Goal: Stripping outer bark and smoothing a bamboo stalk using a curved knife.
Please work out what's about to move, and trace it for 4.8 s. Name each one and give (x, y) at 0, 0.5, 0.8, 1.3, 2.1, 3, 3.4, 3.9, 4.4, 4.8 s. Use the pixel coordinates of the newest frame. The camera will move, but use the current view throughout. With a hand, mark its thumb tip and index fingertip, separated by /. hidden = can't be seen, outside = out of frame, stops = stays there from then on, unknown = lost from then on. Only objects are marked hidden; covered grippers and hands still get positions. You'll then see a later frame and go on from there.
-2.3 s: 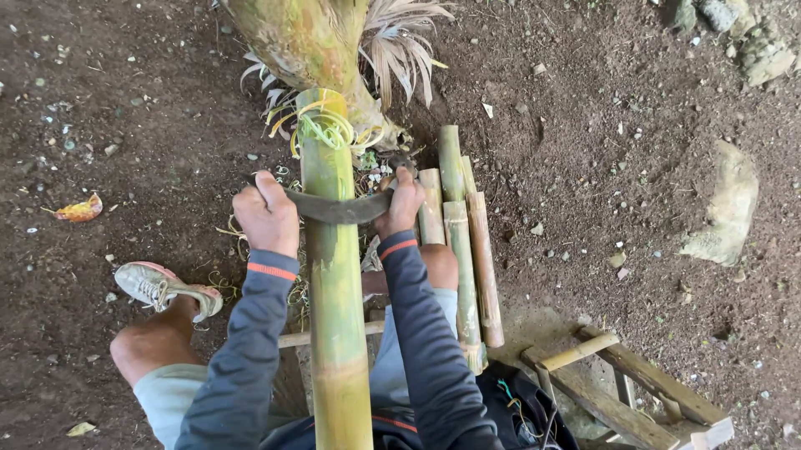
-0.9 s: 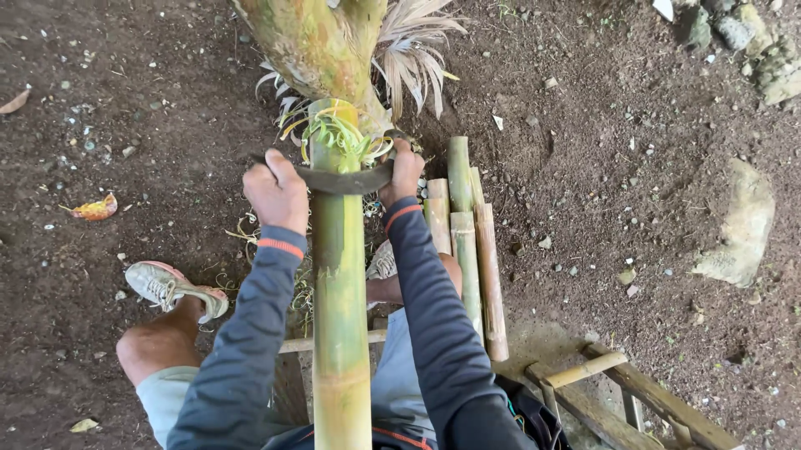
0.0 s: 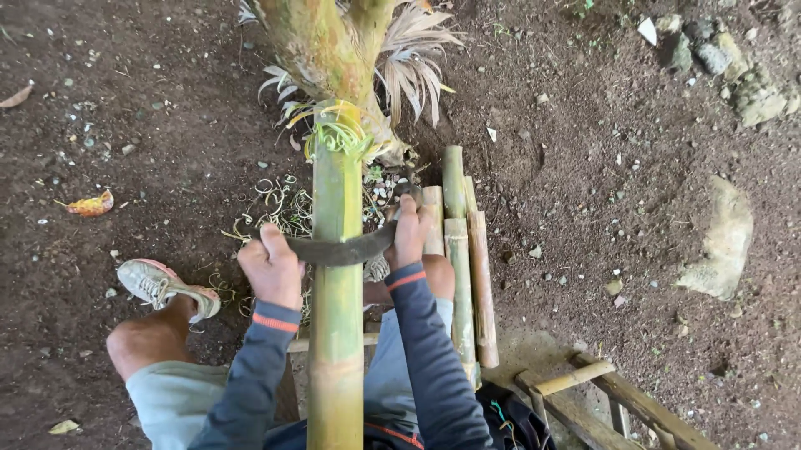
curved knife: (338, 252) (342, 179) (342, 159) (334, 301) (342, 161) (342, 274) (347, 182) (349, 159) (339, 298) (340, 250)
left hand: (269, 224)/(288, 258) (275, 141)/(286, 171) (270, 120)/(276, 140) (253, 275)/(270, 307) (272, 131)/(277, 150) (266, 250)/(281, 278) (275, 150)/(284, 175) (275, 129)/(282, 146) (264, 274)/(278, 301) (267, 228)/(279, 247)
right hand: (408, 197)/(404, 199) (409, 141)/(406, 144) (410, 128)/(410, 138) (405, 232)/(403, 225) (409, 127)/(412, 133) (414, 212)/(411, 210) (420, 138)/(422, 141) (414, 124)/(414, 133) (411, 231)/(408, 229) (412, 186)/(408, 187)

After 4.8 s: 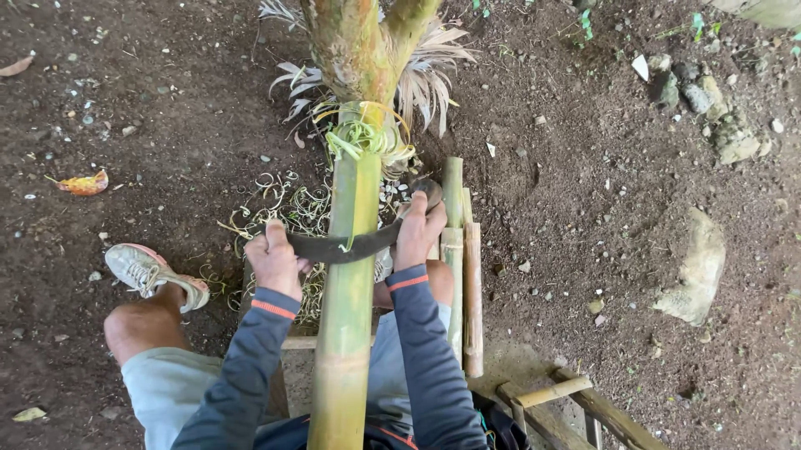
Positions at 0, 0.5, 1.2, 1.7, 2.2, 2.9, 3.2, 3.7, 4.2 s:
curved knife: (347, 249) (360, 162) (343, 304) (350, 215) (359, 158) (344, 307) (349, 264) (353, 170) (355, 183)
left hand: (276, 221)/(285, 241) (292, 126)/(301, 141) (270, 277)/(283, 300) (282, 190)/(283, 205) (292, 133)/(296, 145) (275, 286)/(287, 309) (287, 239)/(291, 253) (286, 149)/(289, 160) (284, 164)/(285, 178)
right hand: (422, 192)/(417, 193) (433, 124)/(434, 129) (416, 239)/(416, 234) (426, 161)/(425, 164) (428, 119)/(429, 122) (411, 238)/(411, 234) (420, 199)/(425, 191) (424, 117)/(423, 121) (425, 135)/(429, 143)

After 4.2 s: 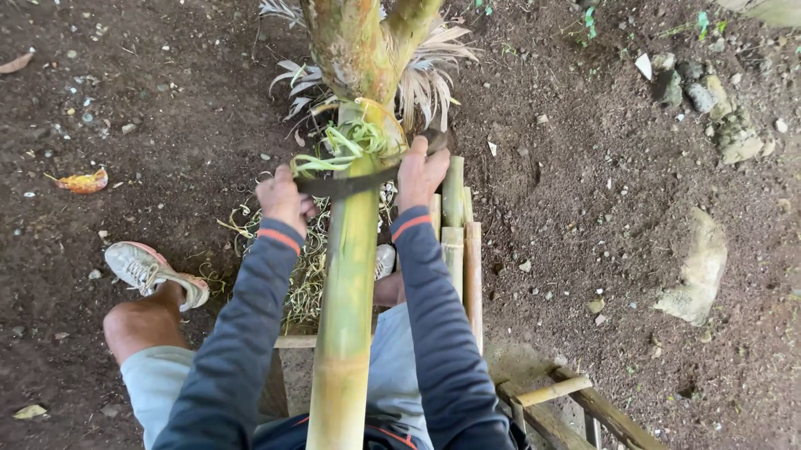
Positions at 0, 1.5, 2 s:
curved knife: (354, 185) (353, 254) (352, 270)
left hand: (283, 166)/(284, 180) (286, 235)/(309, 245) (372, 351)/(358, 326)
right hand: (425, 137)/(429, 145) (432, 219)/(429, 213) (424, 234)/(408, 240)

